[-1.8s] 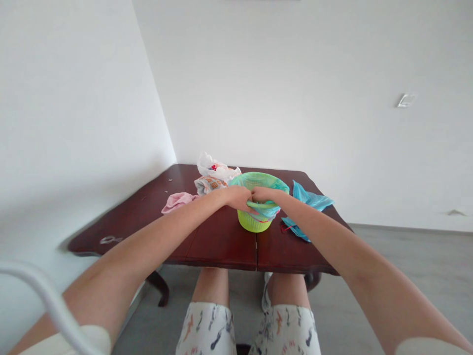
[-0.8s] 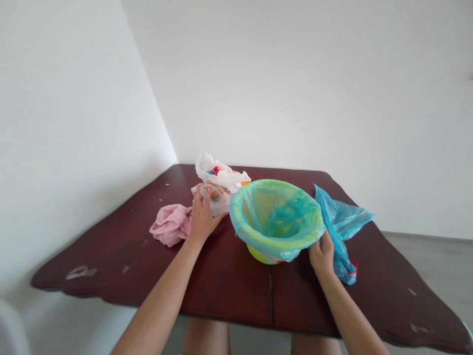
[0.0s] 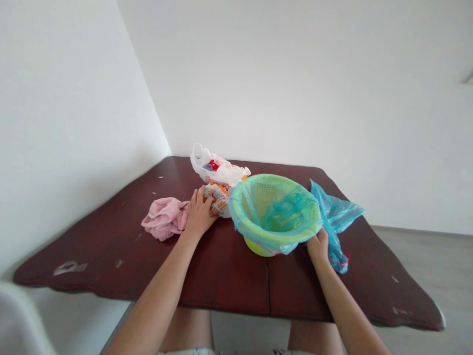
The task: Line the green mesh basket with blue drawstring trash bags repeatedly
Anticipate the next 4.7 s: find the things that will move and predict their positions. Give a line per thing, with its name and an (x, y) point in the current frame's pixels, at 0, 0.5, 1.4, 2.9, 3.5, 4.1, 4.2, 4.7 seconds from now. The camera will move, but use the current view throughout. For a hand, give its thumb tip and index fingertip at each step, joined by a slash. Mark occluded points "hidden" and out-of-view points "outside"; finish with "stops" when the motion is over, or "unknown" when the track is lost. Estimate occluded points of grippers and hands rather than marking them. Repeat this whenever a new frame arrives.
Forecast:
blue drawstring trash bag: (276, 213) (276, 213) (276, 213) (271, 221) (276, 221) stops
crumpled white and orange plastic bag: (217, 198) (191, 167) (271, 221) (271, 231) stops
left hand: (217, 213)/(215, 202) (187, 185)/(172, 171) (258, 231)/(268, 227) (226, 232)/(231, 230) (229, 221)/(221, 216) (226, 220)/(224, 223) (227, 218)/(225, 219) (234, 228)/(233, 218)
right hand: (307, 223)/(305, 228) (307, 222)/(304, 228) (305, 221)/(304, 231) (287, 259)/(282, 252) (324, 238)/(325, 232) (326, 239)/(325, 233) (329, 235)/(325, 232) (318, 232)/(320, 221)

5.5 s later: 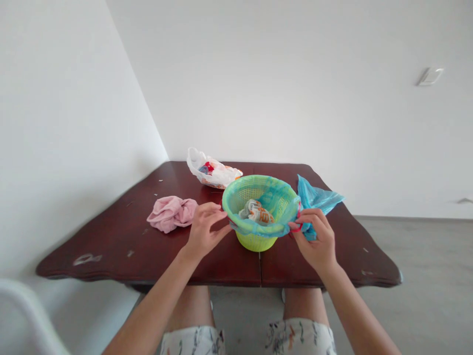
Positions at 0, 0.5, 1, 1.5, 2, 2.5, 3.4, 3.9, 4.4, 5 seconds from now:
blue drawstring trash bag: (262, 208) (263, 209) (263, 209) (263, 212) (261, 210) (259, 209) (263, 202) (264, 198) (264, 194) (269, 206)
left hand: (232, 224)/(225, 215) (235, 237)/(233, 228) (235, 233)/(231, 229) (235, 223)/(231, 218) (235, 215)/(229, 202) (215, 202)/(215, 203) (224, 179)/(227, 177) (216, 176)/(220, 178) (213, 162)/(206, 164) (196, 171)/(189, 172)
right hand: (291, 222)/(295, 225) (291, 228)/(296, 229) (294, 230)/(292, 228) (287, 227)/(291, 226) (302, 200)/(304, 203) (301, 209)/(295, 206) (302, 192)/(306, 190) (307, 190)/(312, 187) (304, 195)/(308, 193) (330, 209)/(338, 209)

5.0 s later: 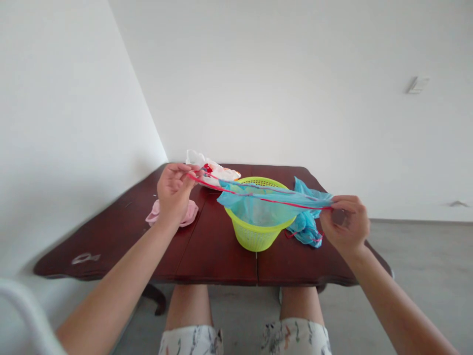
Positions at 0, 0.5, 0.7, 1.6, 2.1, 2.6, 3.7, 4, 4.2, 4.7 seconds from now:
blue drawstring trash bag: (265, 204) (271, 204) (268, 206) (258, 211) (256, 205) (281, 216) (259, 215) (259, 214) (248, 216) (246, 214)
left hand: (196, 171)/(189, 172) (178, 157)/(198, 172) (186, 161)/(208, 165) (169, 173)/(188, 168) (271, 234)/(268, 137) (310, 273)/(299, 189) (258, 163)/(268, 174) (257, 161)/(263, 173) (252, 159)/(261, 168) (244, 153)/(255, 168)
right hand: (322, 208)/(329, 208) (352, 187)/(363, 192) (335, 186)/(338, 187) (373, 241)/(318, 193) (265, 177)/(273, 202) (258, 180)/(270, 180) (270, 170)/(271, 172) (270, 172)/(272, 173) (258, 189)/(262, 186) (258, 200)/(252, 198)

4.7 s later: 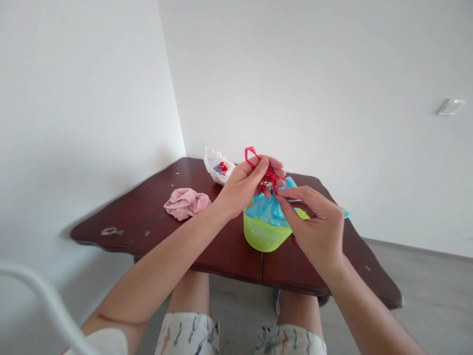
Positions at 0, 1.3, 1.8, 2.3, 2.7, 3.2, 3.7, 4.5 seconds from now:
blue drawstring trash bag: (269, 209) (283, 230) (286, 229) (277, 217) (277, 213) (292, 220) (275, 214) (282, 162)
left hand: (276, 155)/(279, 170) (286, 215)/(322, 203) (282, 214)/(292, 232) (246, 212)/(243, 239) (227, 215)/(240, 209) (290, 218)/(289, 206) (267, 224)/(268, 210) (228, 213)/(232, 214)

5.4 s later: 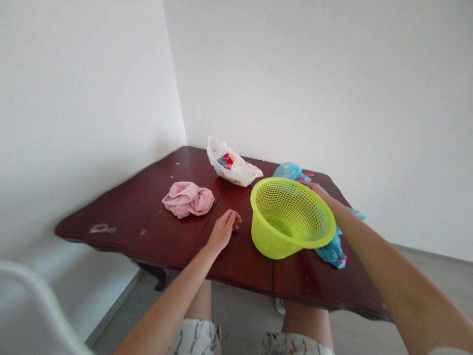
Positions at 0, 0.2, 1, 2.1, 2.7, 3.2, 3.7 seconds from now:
blue drawstring trash bag: (334, 244) (334, 244) (373, 231) (353, 306) (339, 349) (283, 241) (377, 73)
left hand: (235, 214)/(239, 221) (235, 214)/(239, 221) (245, 222)/(246, 229) (282, 267)/(283, 285) (254, 290)/(252, 283) (210, 140)/(227, 146) unknown

